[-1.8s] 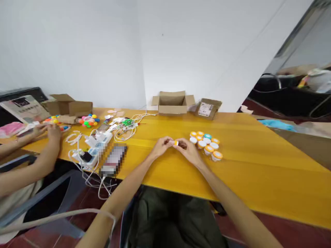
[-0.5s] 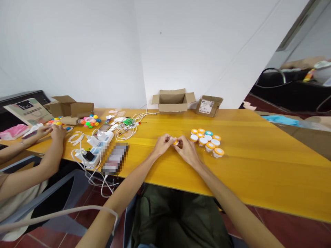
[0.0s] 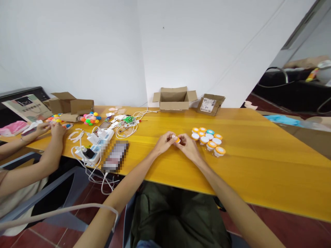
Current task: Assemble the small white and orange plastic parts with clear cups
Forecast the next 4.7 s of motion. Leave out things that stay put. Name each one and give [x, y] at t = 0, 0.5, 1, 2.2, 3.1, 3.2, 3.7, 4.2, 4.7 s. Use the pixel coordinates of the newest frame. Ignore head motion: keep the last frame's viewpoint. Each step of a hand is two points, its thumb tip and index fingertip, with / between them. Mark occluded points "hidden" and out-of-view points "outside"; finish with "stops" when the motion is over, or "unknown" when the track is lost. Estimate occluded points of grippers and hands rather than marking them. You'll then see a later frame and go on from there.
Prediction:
small clear cup: [174, 138] [175, 138] [175, 138] [174, 140] [173, 136] [170, 133] [158, 132] [155, 128] [155, 127]
left hand: [179, 138]/[175, 139] [179, 138]/[172, 141] [178, 138]/[176, 138] [178, 138]/[173, 141] [174, 133]/[170, 138] [171, 130]/[167, 134] [158, 131]/[156, 132] [155, 130]/[151, 122] [174, 139]/[175, 141]

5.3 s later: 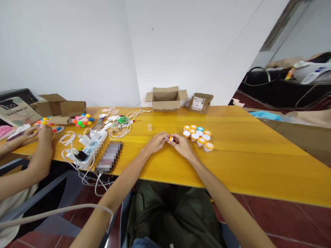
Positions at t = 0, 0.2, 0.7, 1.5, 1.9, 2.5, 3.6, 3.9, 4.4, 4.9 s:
small white plastic insert: hidden hidden hidden [162, 133] [163, 133] [167, 136] stops
left hand: [168, 139]/[171, 141] [168, 138]/[171, 141] [168, 138]/[171, 142] [164, 132]/[165, 132] [166, 134]/[166, 133] [171, 138]/[169, 135] [170, 139]/[168, 136] [170, 138]/[169, 135] [169, 138]/[169, 135] [159, 136]/[160, 136]
right hand: [166, 141]/[166, 139] [167, 141]/[165, 140] [167, 141]/[165, 140] [168, 139]/[166, 135] [168, 137]/[166, 135] [169, 135]/[168, 138] stops

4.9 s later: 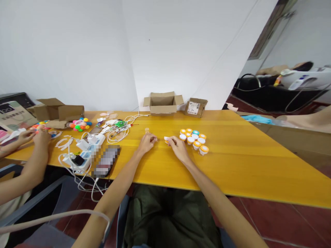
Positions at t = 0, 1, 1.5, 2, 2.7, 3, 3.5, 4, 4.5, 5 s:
small white plastic insert: [167, 138] [164, 140] [165, 141] [166, 140] [164, 141] [162, 145] [163, 143] [158, 141] hidden hidden
tiny white plastic clip: hidden hidden hidden [164, 140] [153, 139] [155, 140] hidden hidden hidden hidden
left hand: [157, 140]/[158, 140] [169, 142]/[165, 140] [169, 144]/[166, 142] [168, 143]/[166, 141] [150, 138]/[151, 139] [148, 138]/[151, 137] [165, 144]/[166, 145] [158, 142]/[159, 143] [161, 147]/[165, 143] [165, 146]/[164, 144]
right hand: [167, 137]/[168, 145] [165, 140]/[162, 143] [166, 139]/[167, 147] [167, 138]/[168, 147] [163, 141]/[163, 145] [161, 145]/[162, 148] [163, 142]/[162, 147] [167, 143]/[163, 136] [165, 145]/[162, 142] [161, 146]/[161, 142]

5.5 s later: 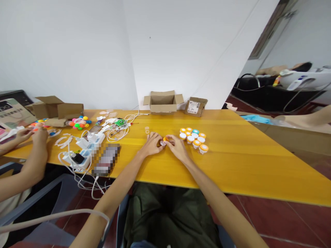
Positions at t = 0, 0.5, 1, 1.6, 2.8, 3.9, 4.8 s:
orange plastic ring cap: [165, 139] [165, 135] [159, 137] [157, 136] hidden hidden hidden
left hand: [163, 146]/[163, 144] [164, 148]/[163, 144] [154, 139]/[159, 139] [154, 139]/[157, 139] [162, 145]/[163, 146] [163, 145]/[163, 146] [157, 140]/[157, 141]
right hand: [163, 142]/[163, 138] [164, 138]/[162, 138] [162, 138]/[157, 138] [159, 147]/[160, 146] [162, 146]/[163, 144] stops

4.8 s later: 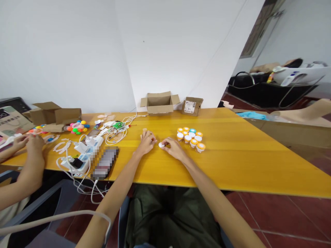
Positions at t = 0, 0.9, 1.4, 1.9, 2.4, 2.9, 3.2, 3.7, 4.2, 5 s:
left hand: [155, 141]/[155, 142] [163, 148]/[162, 145] [163, 148]/[162, 146] [163, 148]/[162, 146] [164, 148]/[161, 146] [163, 147]/[162, 146] [164, 147]/[162, 146] [164, 147]/[162, 146] [164, 147]/[162, 146] [166, 149]/[166, 146]
right hand: [161, 147]/[161, 147] [162, 145]/[162, 147] [163, 145]/[162, 147] [163, 145]/[162, 146] [162, 145]/[162, 147] [163, 145]/[162, 147] [162, 145]/[162, 147] [162, 145]/[162, 147] [162, 143]/[162, 145] [167, 138]/[165, 141]

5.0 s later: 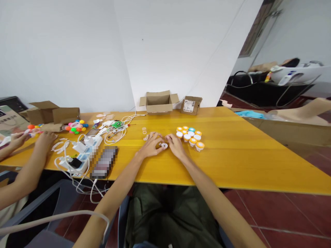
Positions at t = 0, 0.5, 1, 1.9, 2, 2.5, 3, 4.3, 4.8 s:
white plastic disc: [164, 146] [167, 148] [161, 146] [155, 144] [155, 142] hidden hidden hidden hidden
left hand: [165, 148]/[165, 145] [165, 147]/[168, 147] [151, 139]/[156, 135] [145, 136]/[150, 134] [147, 135]/[151, 134] [155, 140]/[157, 139] [156, 141]/[159, 139] [152, 138]/[154, 134] [155, 140]/[158, 137]
right hand: [166, 137]/[164, 141] [167, 138]/[165, 141] [160, 144]/[160, 144] [157, 148]/[152, 147] [157, 149]/[152, 144] [170, 138]/[164, 134] [176, 139]/[171, 133] [172, 140]/[170, 134] [171, 139]/[171, 134]

